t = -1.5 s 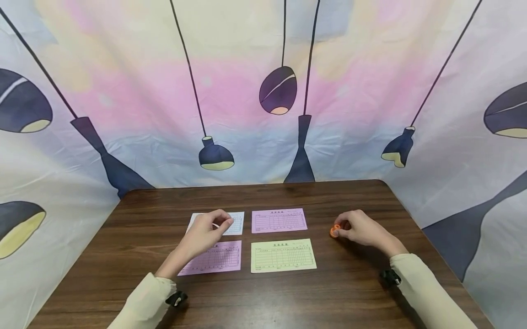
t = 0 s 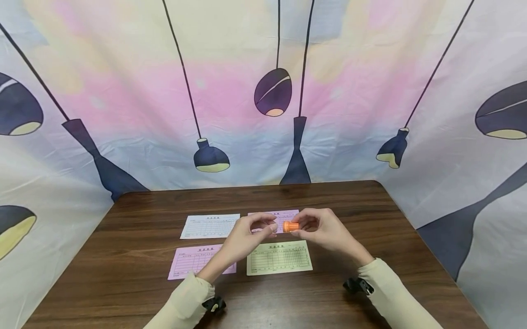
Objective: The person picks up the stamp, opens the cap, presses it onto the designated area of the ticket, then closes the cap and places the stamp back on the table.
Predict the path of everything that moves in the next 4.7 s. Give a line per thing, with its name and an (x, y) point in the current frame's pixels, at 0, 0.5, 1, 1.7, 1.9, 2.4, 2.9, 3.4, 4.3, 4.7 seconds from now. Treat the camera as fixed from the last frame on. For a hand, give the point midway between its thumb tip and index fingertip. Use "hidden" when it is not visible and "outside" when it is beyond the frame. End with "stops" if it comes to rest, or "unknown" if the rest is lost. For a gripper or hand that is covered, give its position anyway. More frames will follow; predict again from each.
orange stamp: (292, 227) (289, 230) (289, 230) (287, 230) (287, 231) (303, 223) (328, 207) (337, 197) (331, 197) (331, 201)
round orange stamp cap: (286, 228) (281, 230) (281, 229) (279, 230) (278, 230) (279, 224) (293, 228) (309, 229) hidden hidden
left hand: (270, 224) (276, 231) (278, 231) (276, 232) (275, 232) (275, 228) (289, 231) (305, 234) (314, 236) (316, 238)
right hand: (287, 231) (283, 235) (281, 235) (280, 236) (281, 235) (297, 227) (324, 211) (334, 201) (327, 201) (327, 205)

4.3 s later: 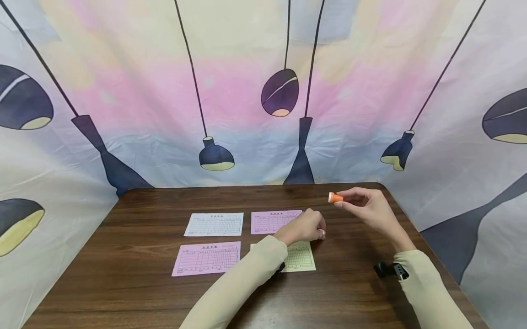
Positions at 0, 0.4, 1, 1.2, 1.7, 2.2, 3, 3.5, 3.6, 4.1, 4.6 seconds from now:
orange stamp: (336, 197) (335, 201) (332, 203) (328, 203) (323, 202) (315, 203) (292, 207) (278, 209) (275, 211) (262, 217) (250, 219)
left hand: (317, 236) (320, 238) (323, 238) (323, 238) (307, 230) (271, 230) (207, 225) (191, 223) (191, 223) (194, 228) (194, 228)
right hand: (332, 201) (331, 205) (327, 206) (324, 206) (318, 205) (310, 206) (285, 207) (272, 210) (269, 212) (255, 218) (243, 219)

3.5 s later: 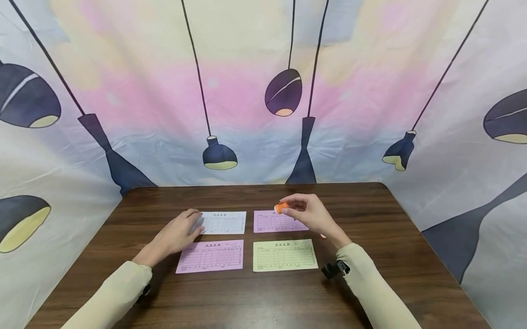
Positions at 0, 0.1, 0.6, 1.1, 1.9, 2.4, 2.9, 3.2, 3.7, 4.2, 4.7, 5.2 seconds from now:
orange stamp: (282, 207) (278, 209) (266, 216) (253, 218) (242, 216) (238, 218) stops
right hand: (275, 209) (272, 210) (259, 216) (246, 217) (233, 217) (228, 220) (227, 222) (227, 223) (227, 224) (230, 226) (231, 225) (233, 223)

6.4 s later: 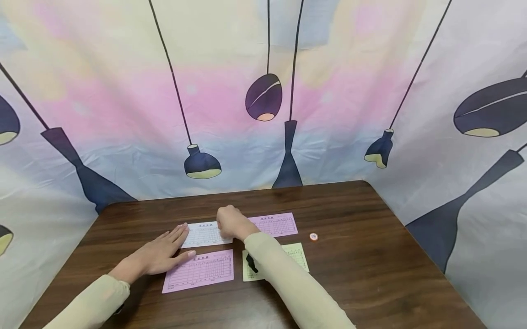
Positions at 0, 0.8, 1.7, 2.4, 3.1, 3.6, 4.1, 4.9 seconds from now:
orange stamp: (220, 230) (239, 222) (262, 220) (278, 217) (283, 218) (285, 218) (287, 220) (288, 223)
right hand: (219, 231) (227, 227) (250, 222) (267, 219) (272, 220) (274, 221) (276, 222) (278, 225)

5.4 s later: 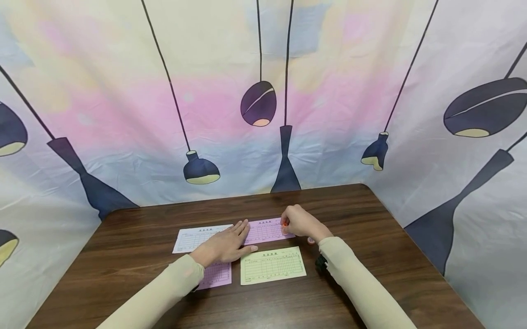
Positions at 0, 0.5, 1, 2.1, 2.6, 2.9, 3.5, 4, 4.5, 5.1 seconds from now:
orange stamp: (285, 225) (285, 225) (284, 224) (283, 225) (284, 224) (284, 225) (286, 220) (281, 222) (263, 232) (237, 255)
right hand: (276, 231) (277, 231) (280, 231) (281, 229) (280, 231) (278, 231) (275, 224) (269, 226) (251, 236) (227, 261)

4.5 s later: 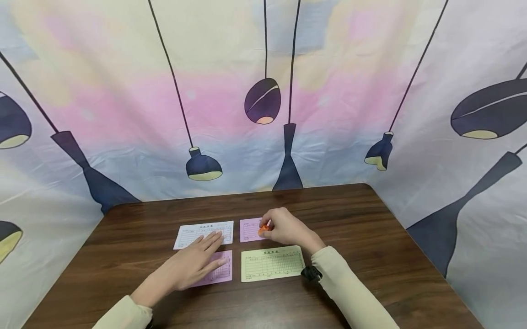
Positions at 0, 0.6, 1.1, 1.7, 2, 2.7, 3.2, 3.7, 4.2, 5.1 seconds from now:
orange stamp: (264, 230) (238, 253) (228, 262) (222, 265) stops
left hand: (217, 250) (191, 266) (178, 272) (175, 278) stops
right hand: (253, 234) (228, 259) (217, 265) (212, 269) stops

